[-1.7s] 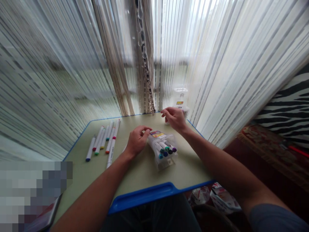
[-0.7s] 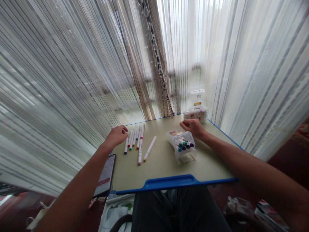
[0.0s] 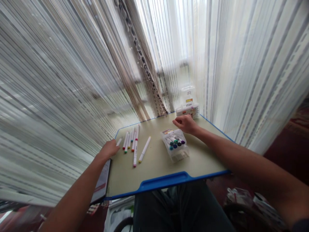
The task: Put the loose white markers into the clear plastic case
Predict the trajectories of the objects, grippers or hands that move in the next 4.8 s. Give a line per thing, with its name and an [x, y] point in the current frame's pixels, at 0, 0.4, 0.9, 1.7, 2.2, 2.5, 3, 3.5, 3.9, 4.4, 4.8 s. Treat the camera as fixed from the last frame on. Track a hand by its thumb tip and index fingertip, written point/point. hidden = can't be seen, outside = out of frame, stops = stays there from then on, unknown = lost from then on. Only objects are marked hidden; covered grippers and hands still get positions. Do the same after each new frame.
white marker with dark blue cap: [118, 144] [145, 124] [162, 124] [161, 127] stops
left hand: [119, 147]/[118, 148] [141, 127]/[141, 131] [158, 125]/[160, 126] [158, 129]/[161, 127] [158, 128]/[161, 128] [160, 129]/[162, 129] [162, 129]/[163, 129] [159, 128]/[162, 132] [163, 131]/[163, 128] [159, 128]/[162, 130] [163, 131]/[164, 127]
right hand: [173, 121]/[179, 127] [171, 122]/[178, 126] [168, 122]/[169, 123] [169, 123]/[171, 122] [169, 125]/[171, 123] [169, 125]/[171, 123] [169, 125]/[171, 123] [169, 125]/[171, 124] [169, 124]/[172, 123] stops

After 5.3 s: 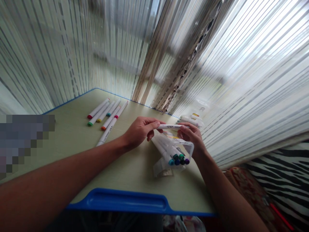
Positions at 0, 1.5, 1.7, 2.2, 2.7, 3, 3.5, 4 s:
left hand: [162, 124]/[167, 126] [167, 129]/[162, 128] [166, 125]/[161, 128] [167, 130]/[164, 127] [162, 125]/[165, 127] [163, 125]/[168, 124] [164, 126]/[168, 124] [161, 122]/[164, 126]

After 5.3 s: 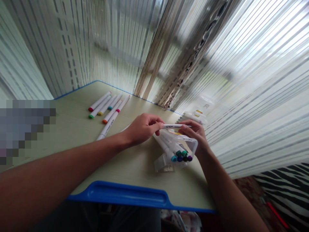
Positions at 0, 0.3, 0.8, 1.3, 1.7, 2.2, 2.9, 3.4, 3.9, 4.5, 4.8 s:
left hand: [165, 125]/[165, 129] [165, 126]/[165, 130] [165, 127]/[166, 132] [166, 127]/[166, 131] [167, 130]/[167, 134] stops

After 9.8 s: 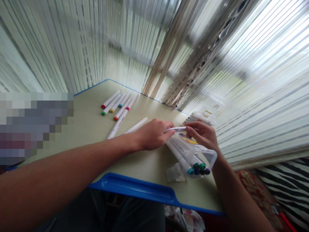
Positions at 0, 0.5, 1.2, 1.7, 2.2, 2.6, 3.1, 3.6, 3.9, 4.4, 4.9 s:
white marker with dark blue cap: [176, 129] [182, 125] [182, 121] [182, 123] [182, 122] [181, 121] [183, 123] [183, 123] [184, 123] [182, 124] [181, 123]
left hand: [175, 133]/[175, 134] [176, 130]/[178, 128] [173, 120]/[175, 120] [177, 122]/[175, 123] [173, 118]/[176, 120] [177, 122]/[176, 121] [177, 124]/[175, 124] [176, 121]/[179, 119] [176, 117]/[176, 118] [176, 124]/[175, 124] [172, 120]/[175, 121]
right hand: [186, 128]/[184, 127] [193, 128]/[193, 124] [198, 123]/[196, 123] [197, 125]/[195, 125] [197, 125]/[195, 124] [198, 124]/[195, 125] [194, 128]/[194, 123] [196, 124]/[194, 125] [195, 125]/[193, 122] [191, 127]/[191, 125] [194, 124]/[192, 124]

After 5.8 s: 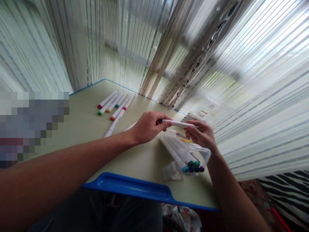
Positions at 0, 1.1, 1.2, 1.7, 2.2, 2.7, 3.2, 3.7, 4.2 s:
left hand: [173, 124]/[173, 123] [172, 120]/[172, 123] [171, 120]/[170, 123] [170, 122]/[173, 122] [173, 129]/[173, 125] [169, 119]/[172, 122] [171, 119]/[170, 119] [172, 122]/[170, 120] [172, 124]/[172, 125]

